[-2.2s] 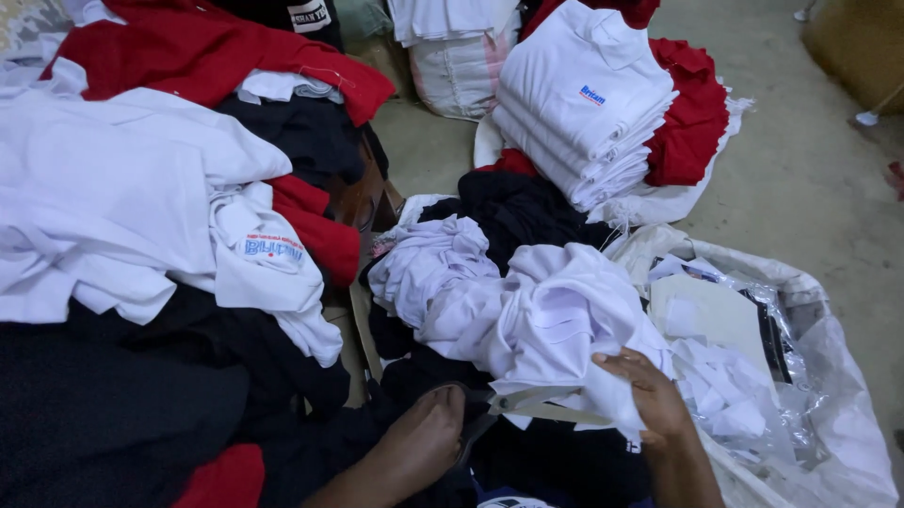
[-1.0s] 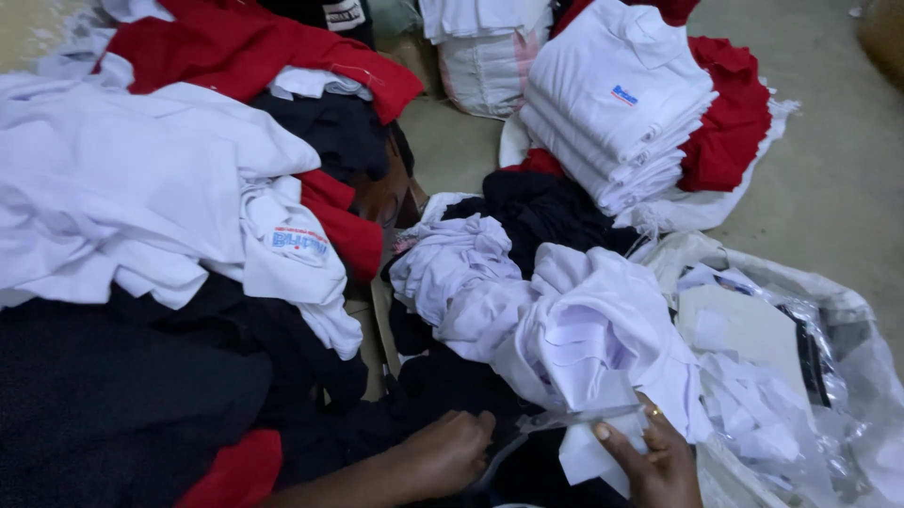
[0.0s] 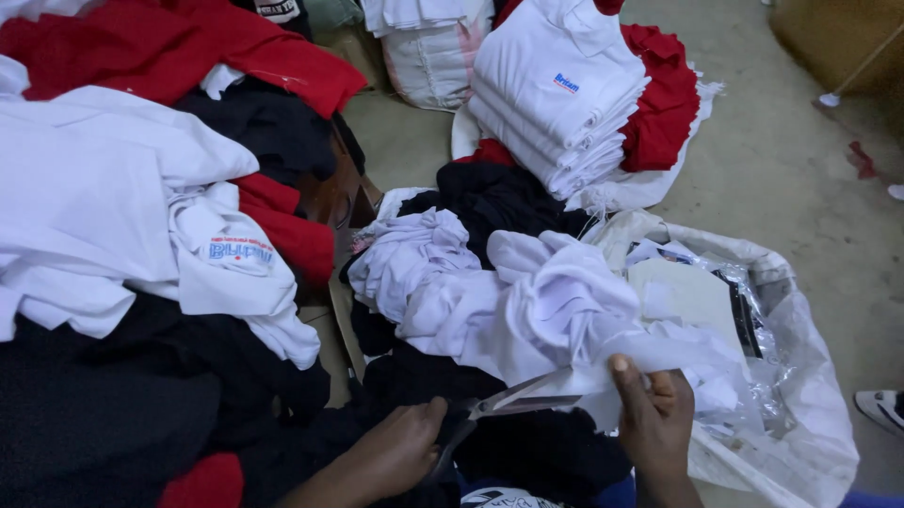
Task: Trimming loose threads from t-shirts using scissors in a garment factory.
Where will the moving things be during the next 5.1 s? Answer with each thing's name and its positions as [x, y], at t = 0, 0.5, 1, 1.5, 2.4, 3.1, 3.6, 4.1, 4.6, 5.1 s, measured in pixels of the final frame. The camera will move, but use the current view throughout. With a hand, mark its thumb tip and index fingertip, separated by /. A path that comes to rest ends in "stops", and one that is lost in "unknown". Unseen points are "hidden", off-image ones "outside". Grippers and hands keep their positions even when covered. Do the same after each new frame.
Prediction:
large black-handled scissors: [477, 409] [512, 411] [522, 403] [509, 403] [513, 389] [446, 265] [404, 144] [420, 195] [472, 295] [468, 293]
white polo shirt: [568, 303] [568, 309] [568, 306] [571, 308] [563, 324] [561, 307] [487, 192] [401, 252] stops
white polo shirt with blue logo: [452, 316] [452, 316] [452, 316] [452, 316] [452, 316] [452, 316] [452, 316] [452, 316] [559, 295] [567, 346]
white backing scrap: [593, 392] [583, 421] [568, 418] [579, 418] [538, 408] [601, 406] [638, 327] [677, 328] [697, 345] [697, 345]
left hand: [432, 447]/[436, 433] [478, 457]/[469, 441] [489, 441]/[480, 432] [462, 437]/[469, 420] [495, 438]/[479, 433] [471, 311]/[461, 294] [418, 173]/[413, 172] [438, 224]/[420, 227] [491, 343]/[482, 346] [507, 356]/[498, 338]
right hand: [609, 355]/[636, 409] [593, 395]/[634, 439] [564, 409]/[611, 447] [586, 407]/[580, 398] [534, 417]/[525, 389] [590, 370]/[610, 331] [669, 277]/[637, 289] [702, 308]/[701, 320] [603, 317]/[617, 304] [492, 424]/[491, 366]

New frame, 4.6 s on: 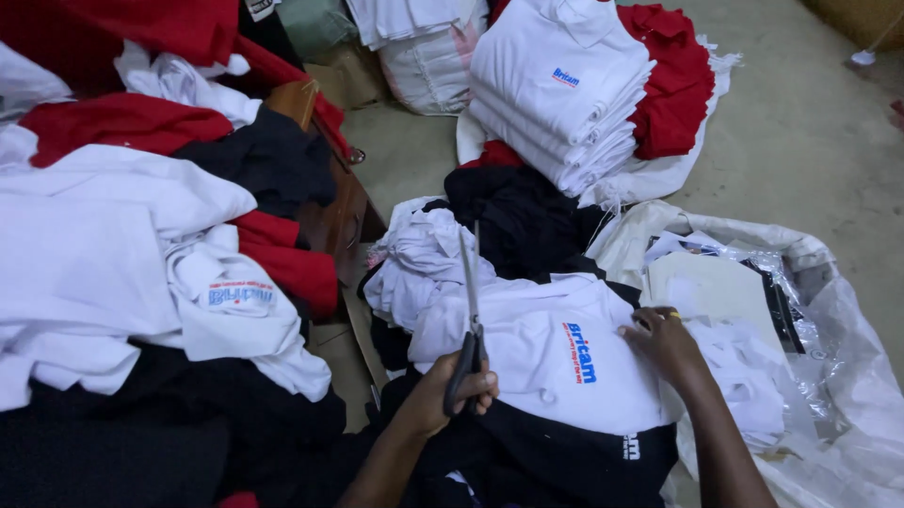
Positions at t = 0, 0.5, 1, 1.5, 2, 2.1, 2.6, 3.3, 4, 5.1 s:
large black-handled scissors: [475, 325] [470, 323] [538, 389] [471, 319] [382, 277] [391, 291] [459, 305] [445, 307] [495, 327] outside
white polo shirt with blue logo: [544, 350] [556, 401] [487, 401] [576, 385] [519, 395] [523, 417] [527, 385] [551, 374] [574, 383] [540, 384]
white backing scrap: hidden hidden hidden hidden hidden hidden hidden hidden [551, 369] [581, 346]
left hand: [497, 374]/[489, 377] [514, 389]/[504, 367] [546, 489]/[556, 440] [501, 404]/[508, 371] [439, 327]/[428, 313] [431, 318]/[415, 313] [500, 339]/[489, 323] [502, 357]/[495, 338] [532, 397]/[525, 376] outside
right hand: [620, 331]/[636, 314] [500, 465]/[496, 403] [538, 402]/[535, 413] [539, 388]/[544, 380] [527, 385]/[523, 387] [549, 342]/[550, 348] [609, 270]/[610, 277] [526, 369]/[531, 318] [547, 390]/[530, 374] [576, 357]/[566, 332]

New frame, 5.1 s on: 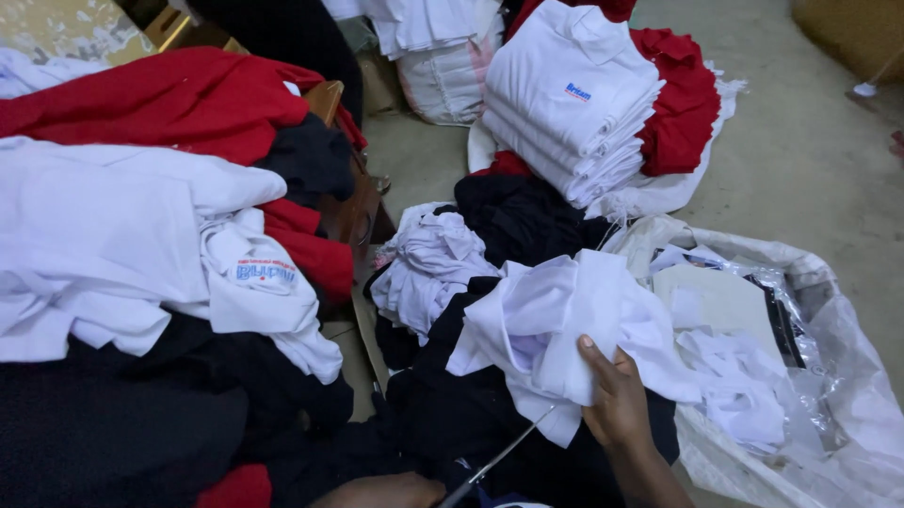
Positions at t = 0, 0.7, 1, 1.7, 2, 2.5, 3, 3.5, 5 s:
large black-handled scissors: [466, 487] [513, 424] [533, 398] [497, 377] [493, 413] [505, 427] [492, 441] [497, 438] [463, 335]
white backing scrap: [590, 332] [579, 352] [585, 359] [596, 393] [599, 399] [582, 424] [568, 428] [567, 435] [552, 443]
left hand: outside [506, 478]/[503, 475] [529, 450]/[524, 451] [435, 406]/[444, 384] [440, 448]/[446, 433] [457, 472]/[458, 460] [447, 490]/[448, 477] [453, 484]/[452, 482] [522, 380]/[512, 370]
right hand: [586, 341]/[576, 320] [558, 376]/[548, 363] [558, 388]/[554, 383] [627, 357]/[586, 355] [606, 372]/[615, 397] [592, 408]/[594, 424] [579, 419]/[572, 410] [573, 428]/[580, 432] [557, 374]/[556, 355]

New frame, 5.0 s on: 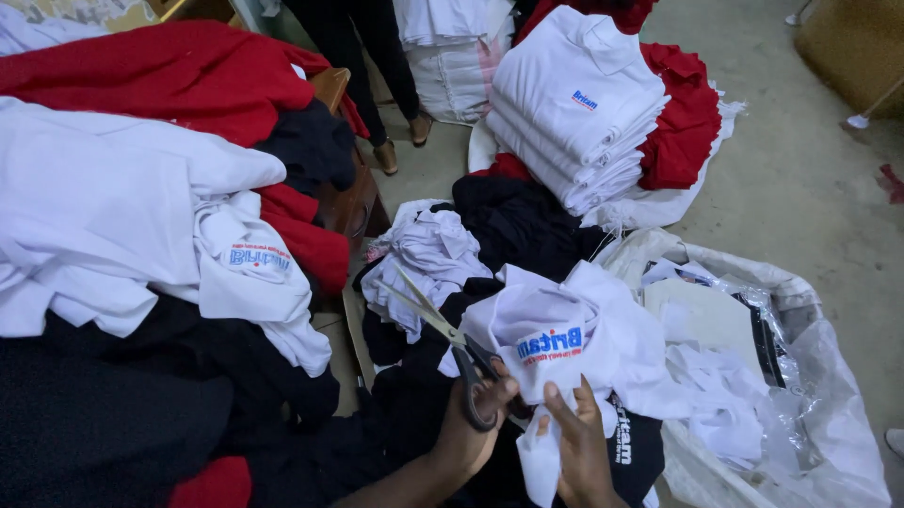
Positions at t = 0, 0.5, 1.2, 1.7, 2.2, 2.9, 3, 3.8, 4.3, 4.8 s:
large black-handled scissors: [458, 339] [466, 323] [454, 309] [462, 219] [501, 333] [462, 296] [490, 320] [497, 439] [529, 418] [504, 397]
white polo shirt with blue logo: [565, 336] [568, 345] [561, 350] [577, 360] [615, 305] [593, 325] [589, 310] [581, 312] [579, 305] [581, 304]
white backing scrap: [542, 452] hidden hidden hidden [538, 302] [559, 402] [590, 370] [568, 396] [574, 401] [598, 428]
left hand: [515, 387]/[505, 377] [514, 372]/[506, 371] [505, 357]/[503, 347] [524, 280]/[514, 274] [515, 400]/[517, 376] [514, 355]/[516, 346] [518, 402]/[513, 400] outside/[474, 493] [510, 476]/[507, 473] [455, 432]/[462, 420]
right hand: [550, 383]/[550, 363] [584, 391]/[570, 382] [588, 358]/[580, 356] [557, 364]/[567, 374] [559, 290]/[548, 299] [565, 374]/[560, 383] [595, 359]/[589, 374] [559, 391]/[553, 394] [561, 409]/[553, 414] [596, 398]/[587, 368]

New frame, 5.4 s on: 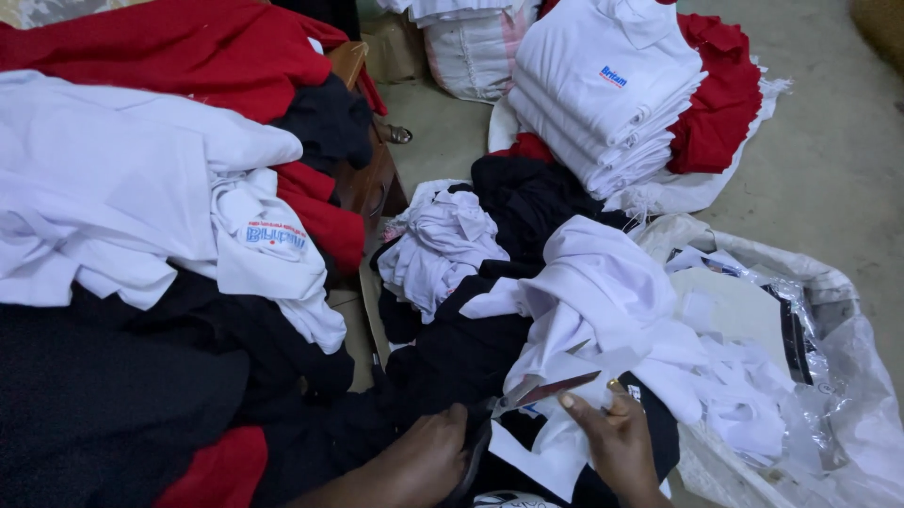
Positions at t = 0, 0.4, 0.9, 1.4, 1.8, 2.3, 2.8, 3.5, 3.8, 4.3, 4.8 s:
large black-handled scissors: [501, 405] [477, 394] [536, 253] [412, 137] [462, 238] [520, 296] [439, 256] [477, 283] [447, 297] [457, 282] [405, 247]
white polo shirt with blue logo: [596, 299] [592, 305] [599, 290] [455, 196] [433, 235] stops
black polo shirt with white logo: [473, 360] [473, 360] [473, 360] [473, 360] [473, 360] [626, 325] [575, 367] [560, 378] [573, 366] [549, 309] [545, 322]
white backing scrap: [558, 430] [527, 445] [596, 414] [667, 383] [736, 315] [736, 315] hidden hidden hidden hidden hidden
left hand: [459, 448]/[461, 440] [465, 441]/[455, 447] [555, 284]/[544, 275] [427, 160]/[421, 155] [480, 269]/[468, 268] [547, 356]/[537, 345] [487, 307]/[471, 294] [518, 352]/[503, 345] [500, 359]/[468, 353] [507, 368]/[517, 329] [452, 270]/[443, 274]
right hand: [564, 397]/[565, 394] [526, 435]/[521, 401] [590, 409]/[581, 396] [687, 359]/[688, 349] [719, 315]/[742, 338] [644, 285]/[627, 283] [668, 259]/[670, 267] [585, 329]/[574, 300] [532, 336]/[514, 339] [514, 352]/[507, 352] [552, 339]/[559, 353]

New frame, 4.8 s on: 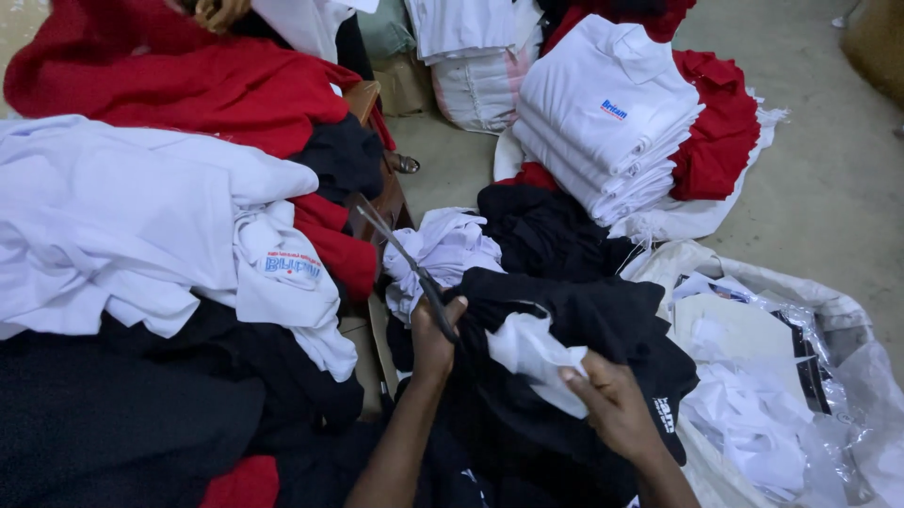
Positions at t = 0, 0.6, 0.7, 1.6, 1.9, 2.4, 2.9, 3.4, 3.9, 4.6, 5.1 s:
large black-handled scissors: [422, 277] [519, 332] [514, 321] [543, 372] [501, 486] [526, 452] [554, 415] [568, 392] [524, 395] [536, 414] [540, 401]
black polo shirt with white logo: [565, 353] [520, 383] [542, 392] [552, 359] [533, 371] [532, 365] [533, 360] [536, 349] [550, 348] [587, 384] [558, 362]
left hand: [467, 299]/[459, 303] [547, 366]/[540, 358] [543, 359]/[531, 350] [553, 443]/[537, 446] outside [507, 507]/outside [540, 477]/[527, 480] [557, 446]/[545, 456] [467, 405]/[474, 391] [517, 472]/[519, 466] [531, 461]/[536, 459]
right hand: [567, 367]/[574, 381] [630, 302]/[619, 290] [631, 307]/[616, 301] [613, 380]/[604, 376] [631, 361]/[621, 352] [610, 378]/[601, 378] [590, 398]/[590, 394] [592, 398]/[583, 394] [665, 349]/[599, 369] [637, 324]/[649, 333] [620, 416]/[622, 382]

